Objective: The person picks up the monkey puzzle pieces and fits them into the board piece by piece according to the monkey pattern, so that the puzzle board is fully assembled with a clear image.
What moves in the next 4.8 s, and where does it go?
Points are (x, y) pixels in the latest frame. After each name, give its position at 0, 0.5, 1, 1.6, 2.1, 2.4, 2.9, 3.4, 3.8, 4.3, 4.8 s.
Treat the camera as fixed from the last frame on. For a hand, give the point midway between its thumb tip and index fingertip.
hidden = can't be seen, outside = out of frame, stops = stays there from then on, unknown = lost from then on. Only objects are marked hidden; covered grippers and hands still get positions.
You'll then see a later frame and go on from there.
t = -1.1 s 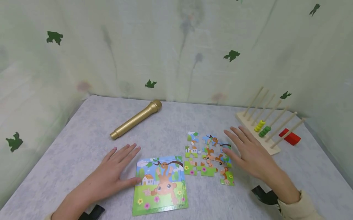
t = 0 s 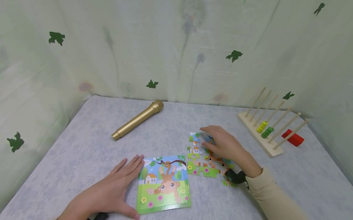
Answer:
puzzle piece with cloud, tree and rooftop: (195, 137) (195, 138) (195, 138) (195, 137) (194, 136) (189, 137) (180, 144) (173, 147) (165, 150) (156, 157) (152, 164)
right hand: (196, 137) (193, 139) (193, 139) (194, 139) (192, 137) (188, 139) (180, 146) (173, 148) (165, 151) (155, 157) (152, 163)

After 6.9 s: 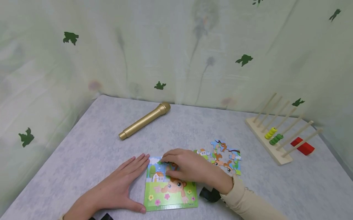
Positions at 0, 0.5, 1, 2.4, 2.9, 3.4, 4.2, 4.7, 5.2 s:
puzzle piece with monkey tail on branch: (220, 146) (220, 146) (220, 146) (220, 146) (220, 146) (219, 143) (218, 145) (214, 144) (204, 146)
right hand: (159, 167) (167, 157) (178, 154) (204, 143) (210, 143) (212, 146) (213, 145) (209, 145) (200, 147)

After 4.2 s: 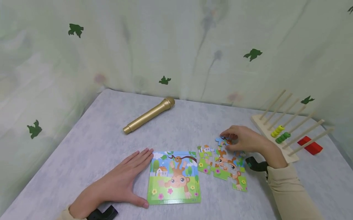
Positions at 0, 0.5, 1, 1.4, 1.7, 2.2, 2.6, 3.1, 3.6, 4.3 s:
puzzle piece with monkey tail on branch: (223, 142) (220, 142) (210, 143) (204, 146) (199, 148) (192, 150) (186, 152) (179, 157) (175, 161) (174, 161)
right hand: (217, 142) (214, 142) (205, 143) (199, 146) (194, 148) (188, 150) (182, 152) (175, 158) (171, 162) (170, 163)

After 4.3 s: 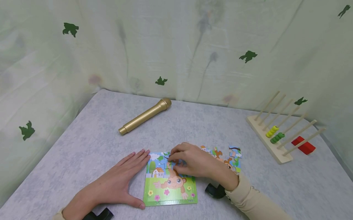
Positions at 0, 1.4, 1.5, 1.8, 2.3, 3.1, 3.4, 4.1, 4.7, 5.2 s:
right hand: (166, 164) (167, 162) (168, 159) (175, 154) (188, 150) (211, 146) (217, 144) (225, 147) (227, 150) (228, 150)

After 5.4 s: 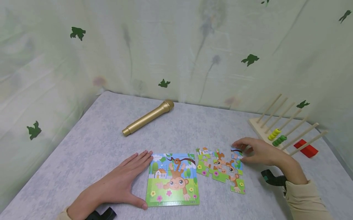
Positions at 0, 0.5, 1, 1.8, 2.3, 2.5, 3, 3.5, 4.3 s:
puzzle piece with branch end and sky: (237, 153) (236, 152) (234, 151) (224, 151) (217, 151) (214, 151) (206, 152) (198, 157) (189, 163)
right hand: (231, 153) (230, 152) (228, 151) (218, 151) (211, 150) (209, 150) (201, 152) (193, 156) (183, 163)

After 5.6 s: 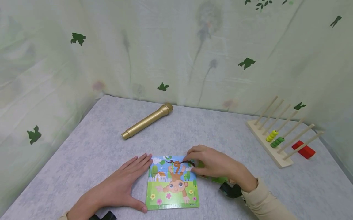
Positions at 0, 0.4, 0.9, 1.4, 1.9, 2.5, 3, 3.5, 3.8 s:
right hand: (182, 166) (189, 162) (195, 159) (199, 157) (199, 157) (199, 156) (198, 156) (196, 155) (193, 156)

